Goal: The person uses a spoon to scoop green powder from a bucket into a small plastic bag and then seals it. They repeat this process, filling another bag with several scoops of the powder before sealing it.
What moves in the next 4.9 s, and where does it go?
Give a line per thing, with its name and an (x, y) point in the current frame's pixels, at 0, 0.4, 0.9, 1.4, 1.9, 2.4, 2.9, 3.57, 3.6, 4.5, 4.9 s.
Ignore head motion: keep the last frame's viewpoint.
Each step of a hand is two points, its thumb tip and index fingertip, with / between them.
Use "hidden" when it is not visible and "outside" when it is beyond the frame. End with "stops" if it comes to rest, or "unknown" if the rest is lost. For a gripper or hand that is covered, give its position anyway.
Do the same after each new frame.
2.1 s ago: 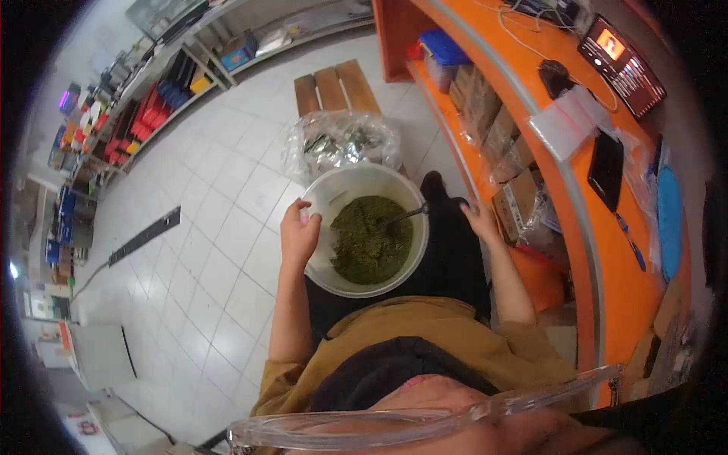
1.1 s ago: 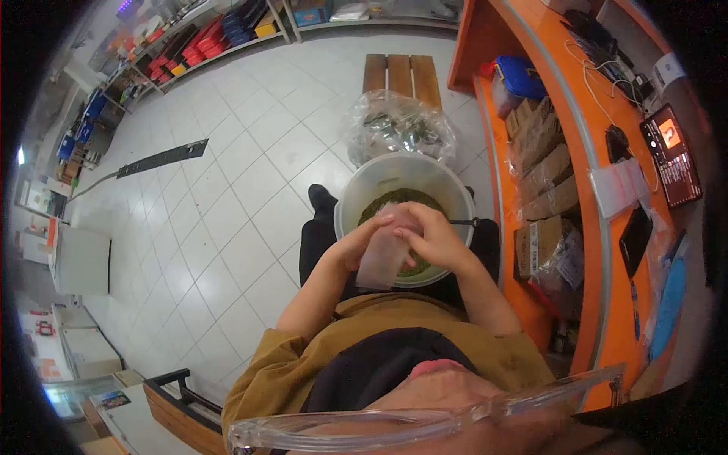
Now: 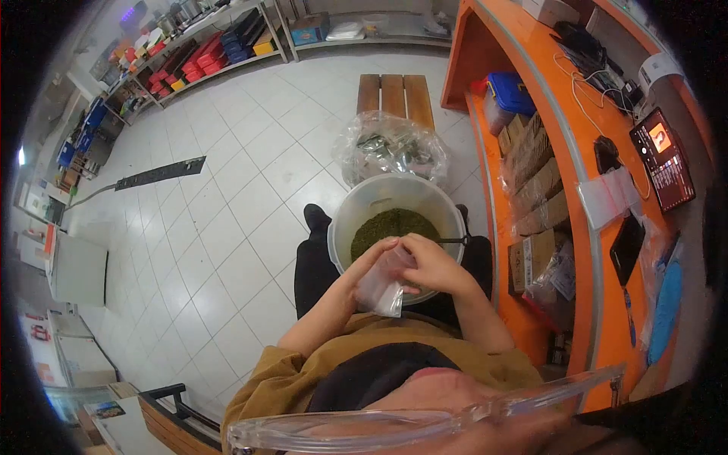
stack of small zip bags: (384, 280) (386, 265) (402, 244) (385, 266) (386, 283) (379, 277) (380, 271) (378, 255) (381, 255) (380, 258) (378, 251)
left hand: (391, 234)/(414, 245) (364, 214)/(397, 225) (409, 269)/(385, 205) (384, 255)/(416, 252) (392, 283)/(407, 273) (381, 259)/(415, 242) (391, 252)/(404, 240) (394, 244)/(387, 234) (400, 247)/(393, 238) (385, 252)/(379, 246) (384, 249)/(387, 218)
right hand: (397, 272)/(396, 249) (400, 265)/(398, 244) (403, 251)/(403, 216) (402, 255)/(398, 223) (402, 272)/(388, 255) (393, 266)/(376, 240) (402, 255)/(395, 244) (407, 244)/(410, 239) (403, 247)/(407, 242) (398, 248)/(394, 232) (406, 244)/(412, 226)

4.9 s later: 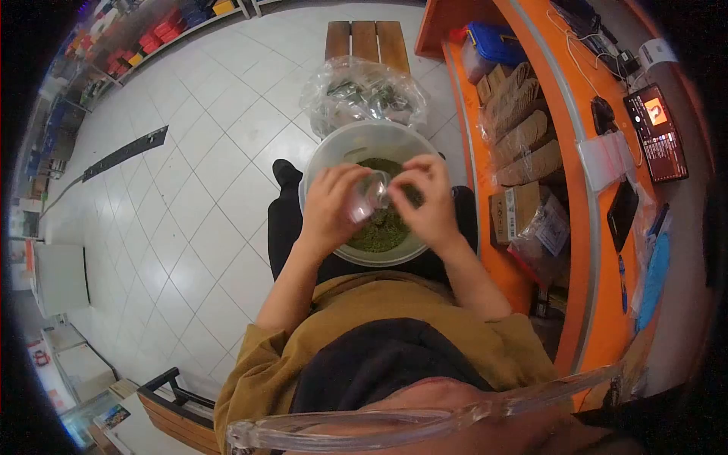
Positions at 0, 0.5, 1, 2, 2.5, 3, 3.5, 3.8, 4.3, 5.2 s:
long black spoon: (430, 187) (419, 180) (420, 184) (421, 193) (437, 180) (403, 190) (412, 189) (426, 191) (396, 178) (407, 180)
stack of small zip bags: (358, 209) (323, 184) (314, 182) (319, 183) (347, 193) (342, 188) (336, 191) (346, 200) (331, 184) (347, 205)
small clear zip bag: (374, 191) (340, 173) (332, 171) (337, 175) (363, 182) (362, 179) (369, 181) (364, 190) (366, 138) hidden
left hand: (364, 206)/(366, 172) (354, 189)/(329, 147) (350, 187)/(321, 149) (353, 189)/(323, 149) (370, 199)/(358, 164) (369, 195)/(352, 160) (356, 183)/(351, 174) (357, 193)/(356, 186) (354, 175)/(335, 142) (365, 190)/(370, 174)
right hand: (389, 200)/(396, 179) (437, 181)/(442, 170) (366, 213)/(360, 206) (465, 165)/(457, 168) (489, 190)/(484, 180) (403, 198)/(400, 186) (389, 186)/(386, 169) (367, 191)/(372, 186) (390, 136)/(387, 146) (372, 192)/(368, 180)

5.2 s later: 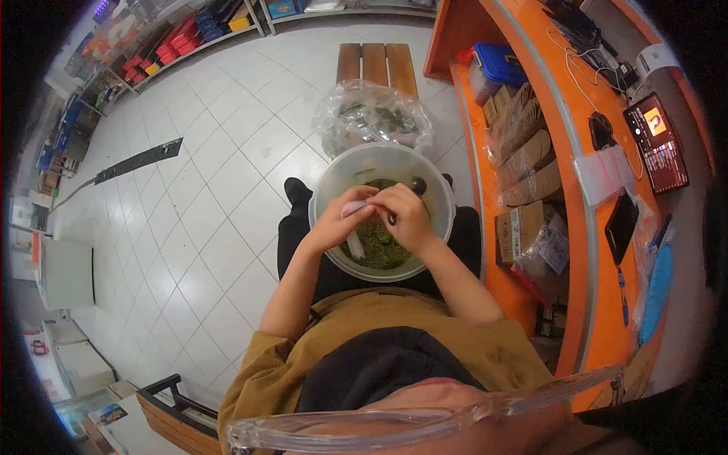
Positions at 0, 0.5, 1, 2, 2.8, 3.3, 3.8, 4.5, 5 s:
long black spoon: (407, 198) (395, 209) hidden hidden (389, 236) (443, 187) (415, 212) (408, 209) (387, 213)
stack of small zip bags: (354, 222) (361, 216) (362, 220) (330, 204) (333, 207) (354, 214) (351, 209) (343, 216) (343, 218)
small clear zip bag: hidden (361, 196) (367, 201) (344, 192) (346, 193) (368, 201) (368, 203) (372, 207) (365, 211)
left hand: (370, 208)/(376, 194) (374, 213)/(369, 206) (365, 217)/(360, 211) (362, 209)/(336, 171) (363, 211)/(337, 167) (372, 222)/(364, 184) (376, 219)/(360, 182) (360, 206)/(358, 201) (360, 207)/(356, 203)
right hand: (377, 210)/(374, 199) (374, 212)/(380, 207) (377, 210)/(381, 210) (367, 224)/(367, 224) (386, 215)/(390, 226) (486, 168)/(467, 176) (425, 253)/(425, 236) (389, 210)/(386, 196) (369, 216)/(379, 217)

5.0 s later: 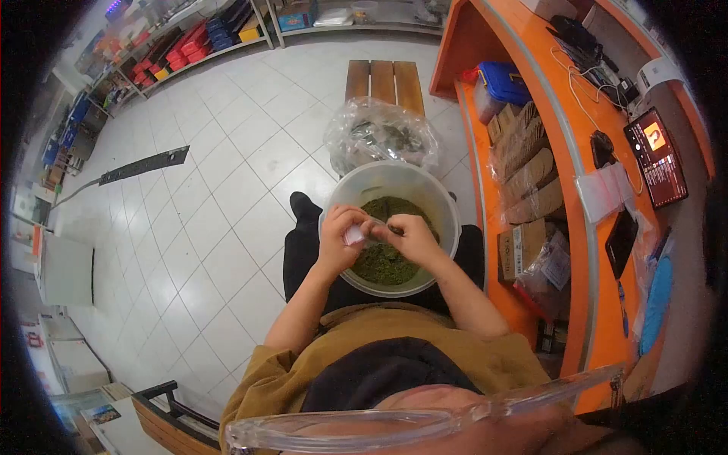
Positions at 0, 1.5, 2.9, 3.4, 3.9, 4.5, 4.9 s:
long black spoon: (396, 230) (407, 233) (416, 230) (400, 230) (407, 232) (414, 235) (438, 215)
stack of small zip bags: (354, 234) (370, 241) (365, 237) (371, 244) (345, 225) (341, 222) (357, 228)
small clear zip bag: hidden (385, 216) (371, 220) (380, 231) (358, 213) (354, 210) (369, 215)
left hand: (371, 224)/(366, 220) (384, 235)/(380, 232) (368, 237)/(361, 235) (376, 247)/(383, 212) (373, 227)/(347, 191) (374, 225)/(344, 187) (374, 230)/(361, 193)
right hand: (378, 233)/(388, 234) (389, 235)/(392, 233) (387, 242)/(379, 227) (384, 237)/(387, 222) (372, 268)/(367, 262) (420, 213)/(415, 228) (460, 194)/(447, 205)

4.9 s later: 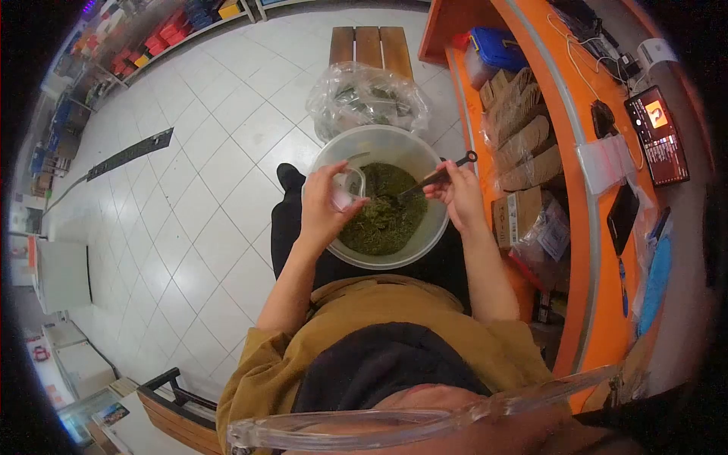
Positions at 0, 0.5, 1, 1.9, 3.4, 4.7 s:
long black spoon: (429, 181) (395, 198) (417, 188) (415, 190) hidden (435, 188)
stack of small zip bags: (341, 198) (348, 202) (347, 201) hidden (305, 191) (348, 199)
small clear zip bag: (354, 183) (361, 194) (365, 209) hidden hidden hidden
small clear zip bag: hidden hidden hidden hidden (328, 182) (364, 189)
left hand: (360, 199)/(344, 160) (365, 206)/(354, 172) (359, 197)/(353, 179) (372, 212)/(363, 204) (342, 198)/(321, 151) (371, 210)/(358, 167)
right hand: (452, 159)/(438, 170) (408, 211)/(406, 203) (411, 190)/(409, 185) (410, 186)/(413, 193) (372, 247)/(374, 244) (455, 189)/(438, 182)

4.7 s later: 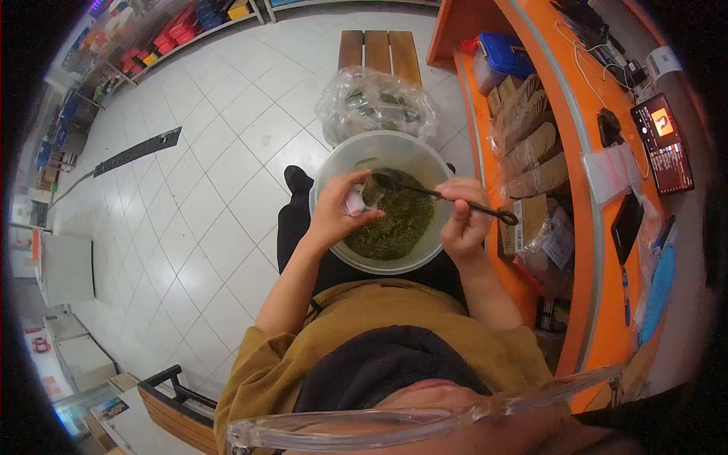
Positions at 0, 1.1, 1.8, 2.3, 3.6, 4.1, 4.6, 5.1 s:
long black spoon: (441, 196) (391, 213) (414, 157) (399, 210) (414, 202) (398, 204) (403, 206) (407, 208)
stack of small zip bags: (355, 204) (352, 218) (332, 198) (361, 227) (358, 212) (361, 219) (304, 197) (322, 197)
small clear zip bag: (371, 195) (371, 208) (382, 135) hidden hidden hidden hidden hidden
small clear zip bag: hidden hidden hidden hidden (365, 192) (370, 205) (323, 181) (343, 185)
left hand: (378, 216)/(366, 172) (366, 208)/(364, 203) (349, 195)/(333, 159) (371, 218)/(383, 197) (357, 214)/(352, 205) (362, 221)/(372, 184) (327, 194)/(313, 154) (346, 194)/(332, 158)
right hand: (461, 197)/(445, 190) (385, 213)/(378, 203) (392, 146)/(388, 156) (392, 211)/(382, 200) (386, 217)/(383, 203) (381, 207)/(380, 194) (368, 250)/(366, 244) (402, 197)/(402, 210)

